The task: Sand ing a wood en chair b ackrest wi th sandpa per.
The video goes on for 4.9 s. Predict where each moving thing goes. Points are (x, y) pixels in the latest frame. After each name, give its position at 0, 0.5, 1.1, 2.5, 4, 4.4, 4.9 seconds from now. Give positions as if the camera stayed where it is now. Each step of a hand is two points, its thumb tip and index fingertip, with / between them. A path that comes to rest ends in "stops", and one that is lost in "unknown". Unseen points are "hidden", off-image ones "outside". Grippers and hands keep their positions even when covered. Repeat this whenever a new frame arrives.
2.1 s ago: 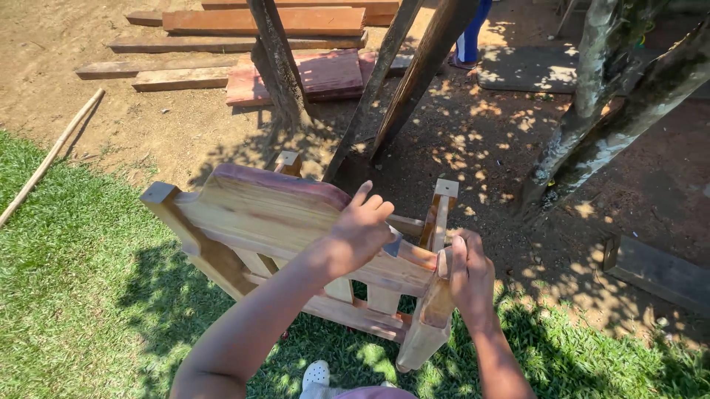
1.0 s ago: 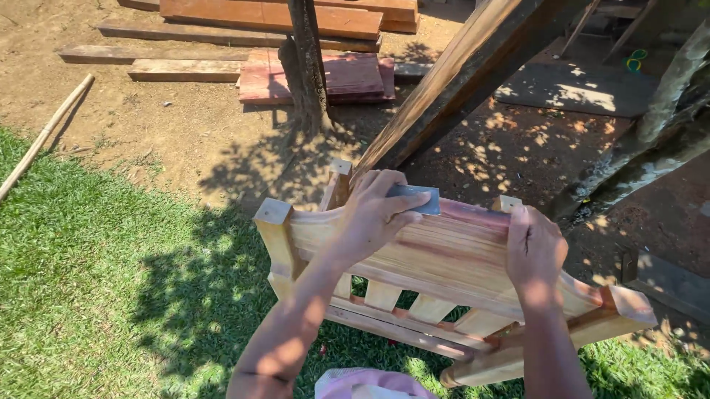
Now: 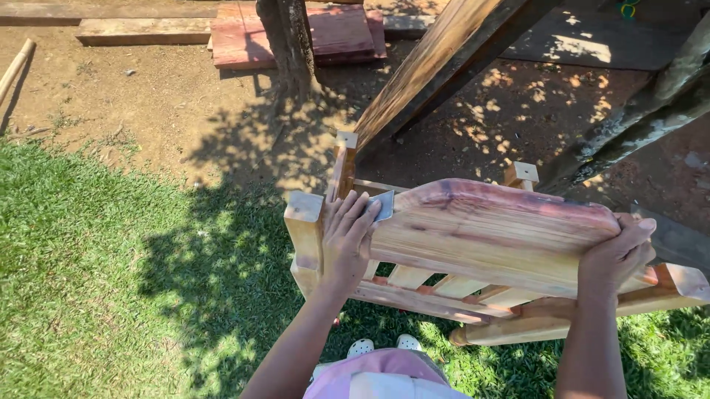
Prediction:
small grey piece of sandpaper: (373, 206) (363, 207) (391, 214) (311, 213) (312, 205) (311, 210) (323, 222)
left hand: (373, 226)/(377, 204) (396, 246)/(363, 206) (422, 256)/(389, 201) (329, 237)/(295, 205) (338, 228)/(294, 195) (340, 234)/(294, 200) (348, 249)/(306, 212)
right hand: (649, 221)/(604, 218) (588, 191)/(565, 188) (542, 185)/(545, 204) (538, 189)/(535, 203) (539, 189)/(543, 201) (541, 189)/(543, 189) (544, 192)/(544, 201)

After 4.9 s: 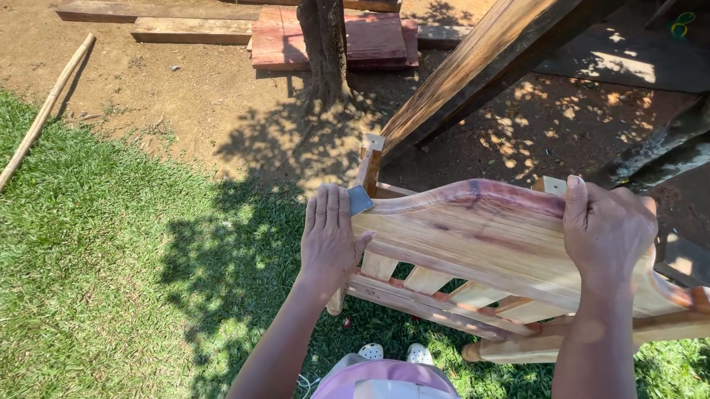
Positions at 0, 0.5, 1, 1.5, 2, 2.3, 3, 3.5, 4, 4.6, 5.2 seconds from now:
small grey piece of sandpaper: (353, 201) (355, 191) (353, 187) (355, 187) (445, 214) (503, 224) (515, 230) (461, 223) (391, 215) (458, 243) (557, 240)
left hand: (374, 229)/(338, 190) (378, 217)/(341, 181) (378, 210)/(340, 176) (358, 197)/(342, 179) (442, 231)/(434, 207) (533, 251)/(497, 222) (549, 263)/(498, 230) (514, 246)/(457, 223) (438, 224)/(383, 218) (505, 266)/(456, 240) (580, 281)/(574, 244)
right hand: (579, 194)/(578, 205) (582, 196)/(577, 202) (586, 197)/(584, 205) (568, 187)/(574, 202) (640, 208)/(601, 213) (631, 205)/(597, 212) (637, 199)/(601, 205) (655, 205)/(618, 200) (678, 205)/(626, 213) (683, 205)/(631, 223) (673, 209)/(625, 214)

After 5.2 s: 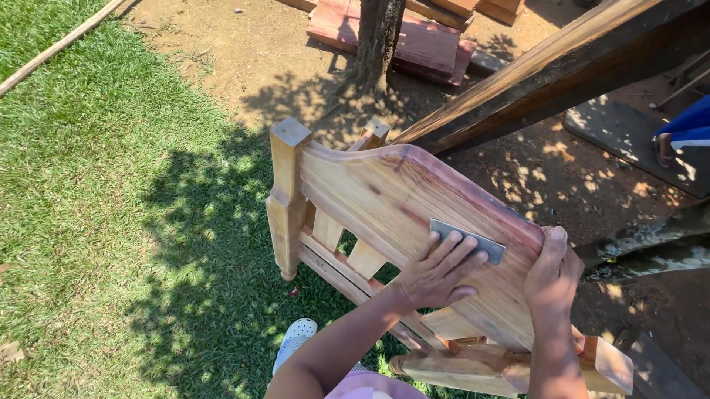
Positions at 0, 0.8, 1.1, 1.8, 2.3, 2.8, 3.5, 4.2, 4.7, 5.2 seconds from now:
small grey piece of sandpaper: (467, 241) (462, 237) (468, 238) (489, 245) (515, 283) (514, 299) (500, 292) (537, 315) (513, 296) (460, 260)
left hand: (476, 287)/(476, 246) (437, 264)/(464, 245) (390, 231)/(416, 210) (380, 168)/(390, 141) (372, 160)/(379, 129) (370, 159)/(378, 127) (370, 157)/(373, 126) (370, 159)/(374, 129) stops
right hand: (562, 231)/(532, 233) (447, 283)/(473, 257) (421, 250)/(463, 233) (455, 231)/(511, 259) (494, 269)/(534, 299) (499, 285)/(532, 317) (488, 287)/(515, 301) (500, 280)/(537, 314) (472, 270)/(508, 300) (412, 239)/(455, 260)

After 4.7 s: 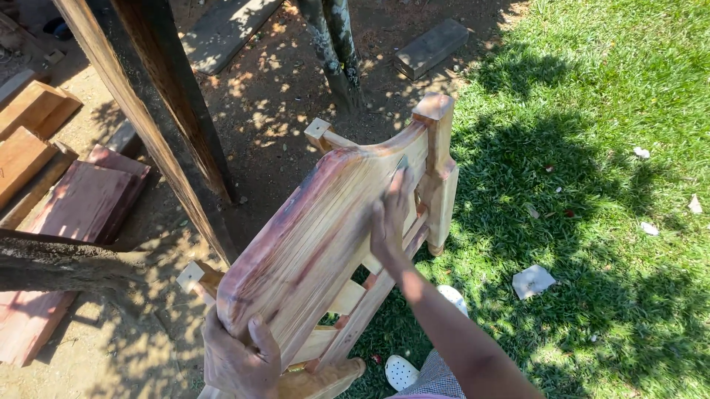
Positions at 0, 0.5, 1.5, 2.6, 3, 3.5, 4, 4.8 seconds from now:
small grey piece of sandpaper: (401, 168) (369, 213) (391, 171) (391, 212) (413, 186) (410, 194) (406, 202) (414, 182)
left hand: (256, 312)/(211, 307) (258, 313)/(213, 304) (279, 292)/(236, 284) (269, 301)/(226, 295) (267, 303)/(226, 296) (271, 302)/(229, 293) (274, 302)/(228, 293) (267, 303)/(222, 297)
right hand: (378, 202)/(402, 171) (348, 260)/(367, 216) (372, 211)/(391, 173) (385, 221)/(401, 199) (412, 184)/(423, 166) (420, 170)/(432, 156) (401, 203)/(410, 181) (405, 191)/(416, 172)

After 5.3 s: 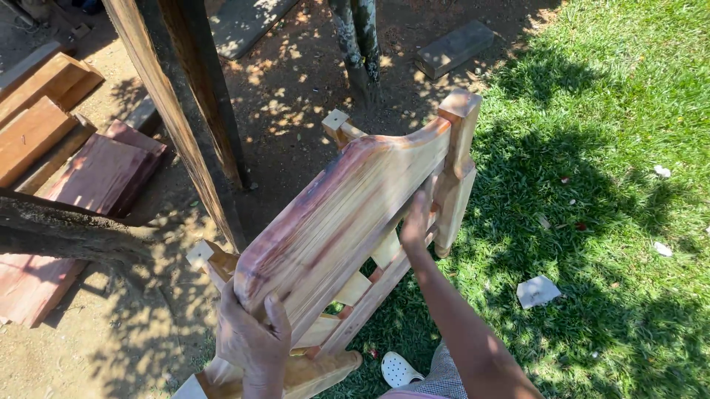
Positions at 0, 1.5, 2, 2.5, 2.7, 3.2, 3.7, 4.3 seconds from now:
small grey piece of sandpaper: hidden (391, 221) (391, 229) (374, 238) (373, 242) (378, 249) (324, 303) (290, 355)
left hand: (271, 291)/(228, 280) (271, 288)/(228, 276) (287, 294)/(234, 285) (380, 271)/(380, 264) (375, 260)/(371, 253) (372, 257)/(370, 264) (321, 307)/(322, 309) (294, 354)/(301, 354)
right hand: (420, 192)/(431, 176) (377, 227)/(401, 202) (374, 243)/(397, 218) (370, 253)/(378, 230) (373, 244)/(370, 239) (406, 251)/(385, 254) (418, 121)/(397, 99) (356, 191)/(343, 168)

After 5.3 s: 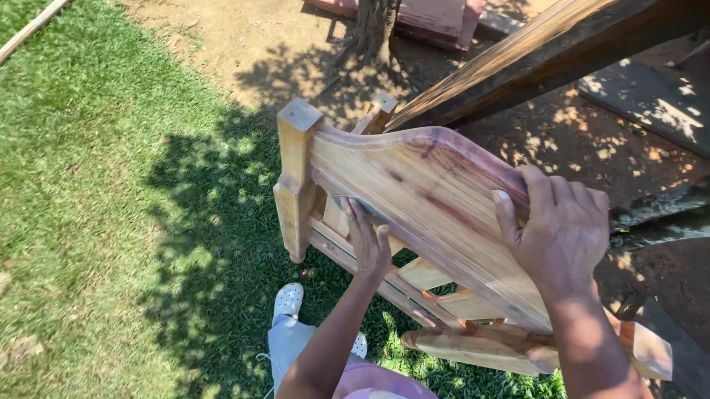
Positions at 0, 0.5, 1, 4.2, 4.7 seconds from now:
small grey piece of sandpaper: (357, 206) (325, 185) (329, 189) (167, 244) (167, 244)
left hand: (376, 220)/(343, 197) (348, 193)/(317, 183) (355, 194)/(317, 178) (156, 345)/(155, 345) (225, 283)/(216, 276)

